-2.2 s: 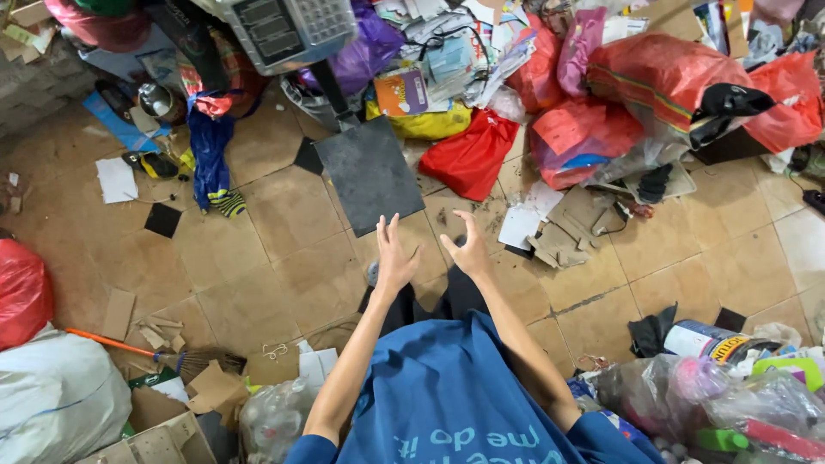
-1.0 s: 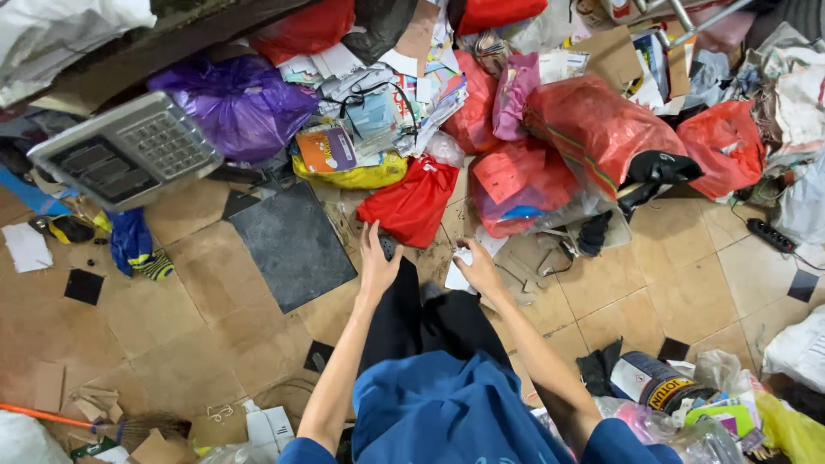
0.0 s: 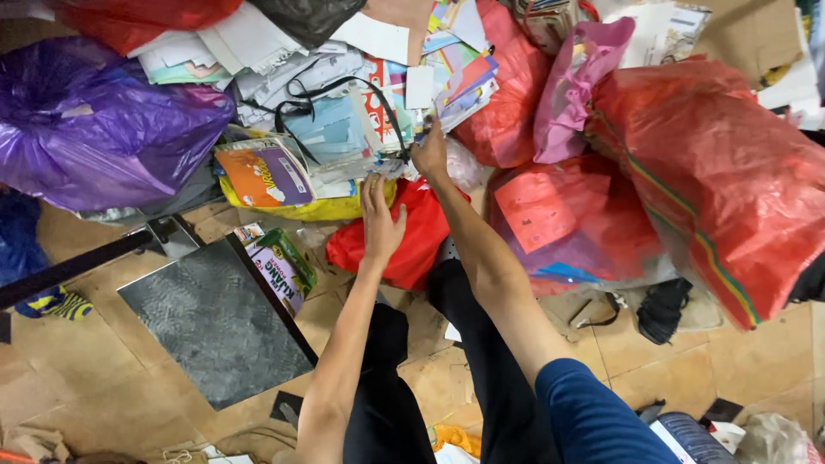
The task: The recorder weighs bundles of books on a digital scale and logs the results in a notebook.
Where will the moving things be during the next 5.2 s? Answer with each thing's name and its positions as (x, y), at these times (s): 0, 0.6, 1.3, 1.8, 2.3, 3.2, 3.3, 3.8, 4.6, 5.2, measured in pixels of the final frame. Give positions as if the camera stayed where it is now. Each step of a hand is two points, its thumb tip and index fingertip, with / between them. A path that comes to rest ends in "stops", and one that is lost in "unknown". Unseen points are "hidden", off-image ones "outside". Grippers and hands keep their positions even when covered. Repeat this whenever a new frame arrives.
tied bundle of colorful books: (458, 84) (452, 102) (450, 96) (445, 109) (454, 139) (461, 184) (461, 185) (457, 190) (467, 232) (494, 336)
left hand: (403, 205)/(382, 173) (411, 212)/(392, 182) (420, 200)/(401, 171) (421, 201)/(411, 176) (419, 189)/(399, 141) (430, 210)/(437, 183) (424, 206)/(434, 185) (429, 202)/(428, 192) (433, 252)/(436, 245) (462, 353)/(465, 347)
right hand: (414, 141)/(430, 112) (417, 167)/(427, 142) (427, 163)/(433, 147) (426, 185)/(429, 177) (434, 227)/(438, 222) (444, 218)/(449, 200) (445, 210)/(452, 181) (440, 202)/(452, 182) (450, 254)/(453, 258) (485, 344)/(484, 346)

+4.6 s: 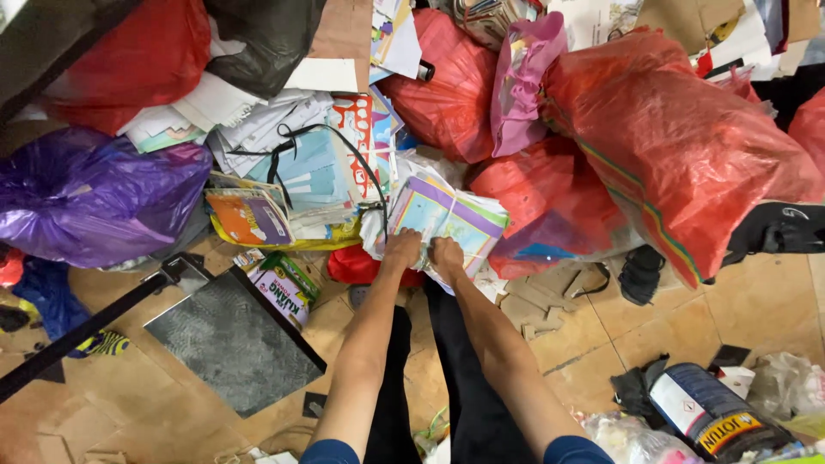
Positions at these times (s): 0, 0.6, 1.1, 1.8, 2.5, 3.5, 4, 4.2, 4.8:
tied bundle of colorful books: (441, 226) (467, 350) outside outside outside (47, 430) (56, 458) stops
left hand: (415, 246)/(417, 240) (444, 341)/(447, 335) (403, 398)/(402, 394) outside (211, 463)/(212, 463) (232, 392)/(236, 371) (202, 421)/(204, 404) (188, 440)/(190, 420) (148, 450)/(139, 430)
right hand: (430, 248)/(434, 251) (466, 330)/(467, 332) (428, 390)/(429, 390) outside (214, 425)/(216, 421) (208, 375)/(199, 364) (259, 398)/(244, 382) (260, 420)/(245, 401) (194, 458)/(178, 436)

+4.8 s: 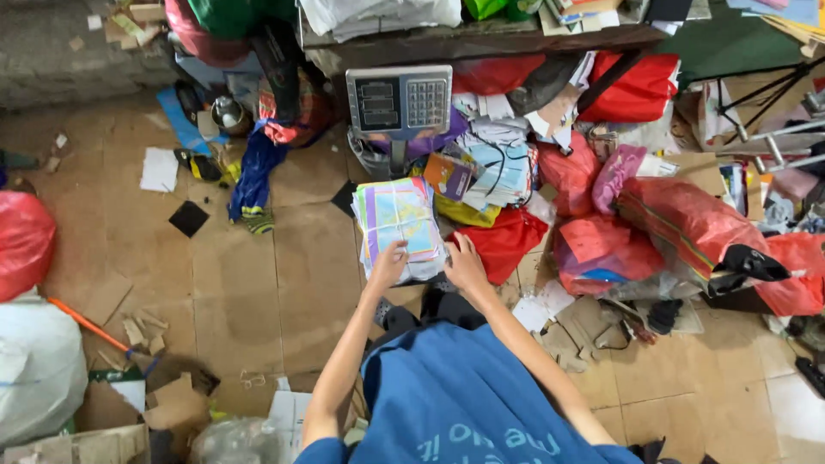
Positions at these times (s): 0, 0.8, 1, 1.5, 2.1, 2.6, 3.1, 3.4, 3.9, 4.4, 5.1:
left hand: (409, 257)/(407, 244) (405, 191)/(397, 173) (399, 189)/(395, 174) (392, 198)/(387, 183) (403, 200)/(398, 184) (391, 194)/(386, 180) (394, 194)/(389, 179) (397, 192)/(392, 176) (395, 186)/(390, 172) (397, 182)/(392, 166) (399, 192)/(397, 178)
right hand: (446, 265)/(447, 246) (425, 158)/(430, 122) (424, 145)/(430, 108) (409, 166)/(414, 132) (410, 161)/(415, 122) (413, 153)/(415, 116) (410, 150)/(411, 113) (409, 155)/(409, 115) (420, 148)/(429, 111) (414, 143)/(412, 109) (421, 137)/(426, 97)

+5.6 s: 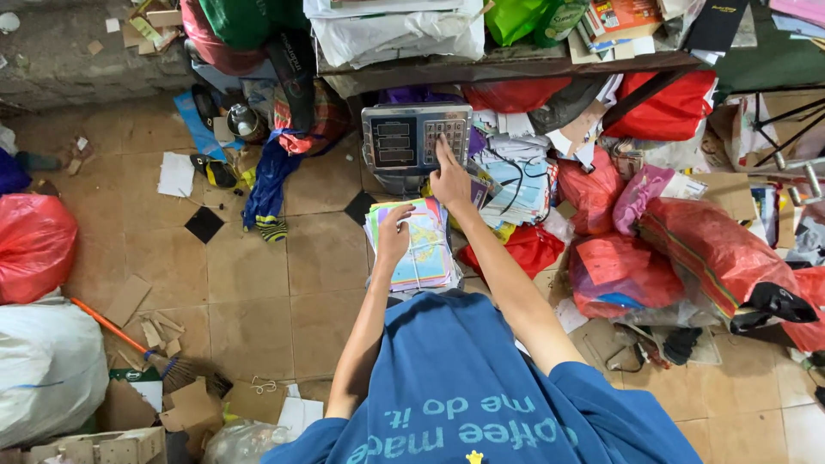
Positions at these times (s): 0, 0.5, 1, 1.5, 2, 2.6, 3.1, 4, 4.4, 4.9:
right hand: (439, 172)/(437, 135) (433, 172)/(431, 139) (433, 166)/(437, 132) (437, 171)/(441, 139) (440, 175)/(445, 142) (436, 183)/(441, 146) (435, 183)/(441, 145) (435, 184)/(444, 149) (435, 192)/(441, 152) (436, 188)/(445, 157)

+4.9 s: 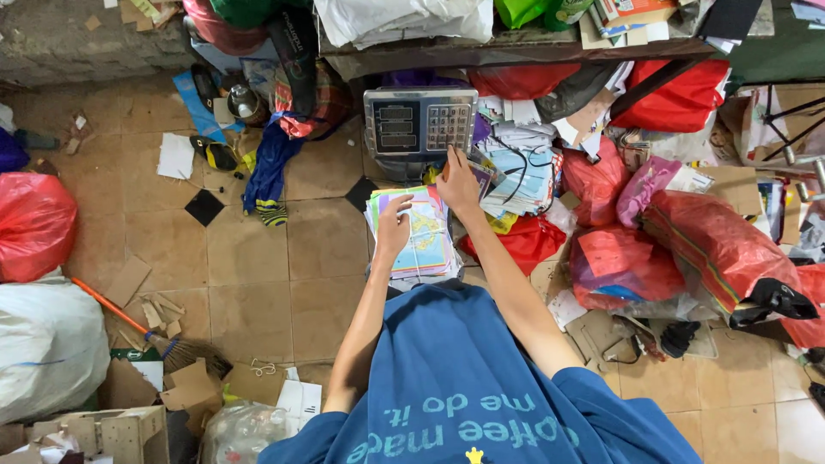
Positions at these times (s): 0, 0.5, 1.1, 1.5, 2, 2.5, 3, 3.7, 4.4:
black notebook: (731, 18) (731, 18) (731, 18) (731, 18) (731, 18) (731, 18) hidden hidden (776, 4)
left hand: (404, 215)/(411, 194) (403, 215)/(410, 194) (400, 216)/(407, 196) (401, 214)/(408, 194) (402, 213)/(408, 194) (402, 211)/(409, 191) (411, 225)/(421, 206) (524, 174)/(531, 163) (630, 127)/(632, 113)
right hand: (441, 175)/(450, 144) (432, 177)/(444, 137) (435, 166)/(449, 125) (430, 172)/(438, 130) (435, 174)/(444, 133) (439, 167)/(444, 128) (452, 198)/(469, 165) (599, 162)/(618, 150) (686, 53)/(678, 65)

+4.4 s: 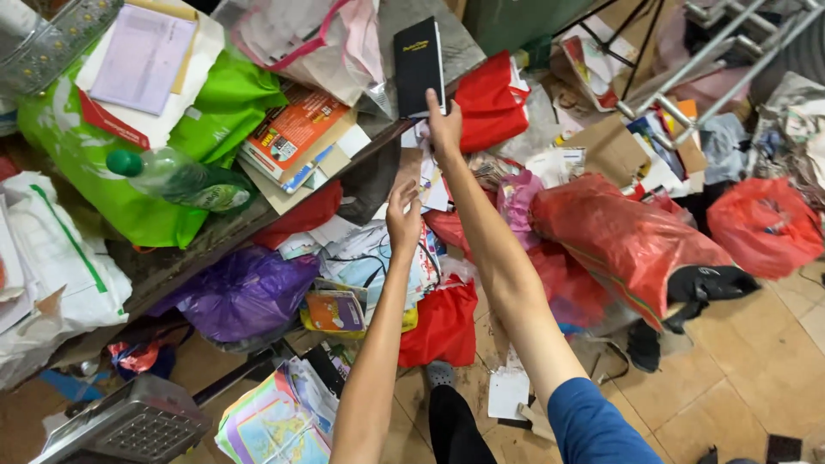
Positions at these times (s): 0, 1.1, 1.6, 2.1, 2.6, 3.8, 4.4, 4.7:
black notebook: (419, 68) (290, 456) outside outside outside outside outside outside
left hand: (417, 199)/(411, 182) (371, 352)/(333, 327) outside/(253, 448) outside/(241, 454) outside/(218, 457) outside outside outside
right hand: (427, 92)/(438, 96) (365, 404)/(370, 378) outside/(285, 459) outside outside outside outside outside

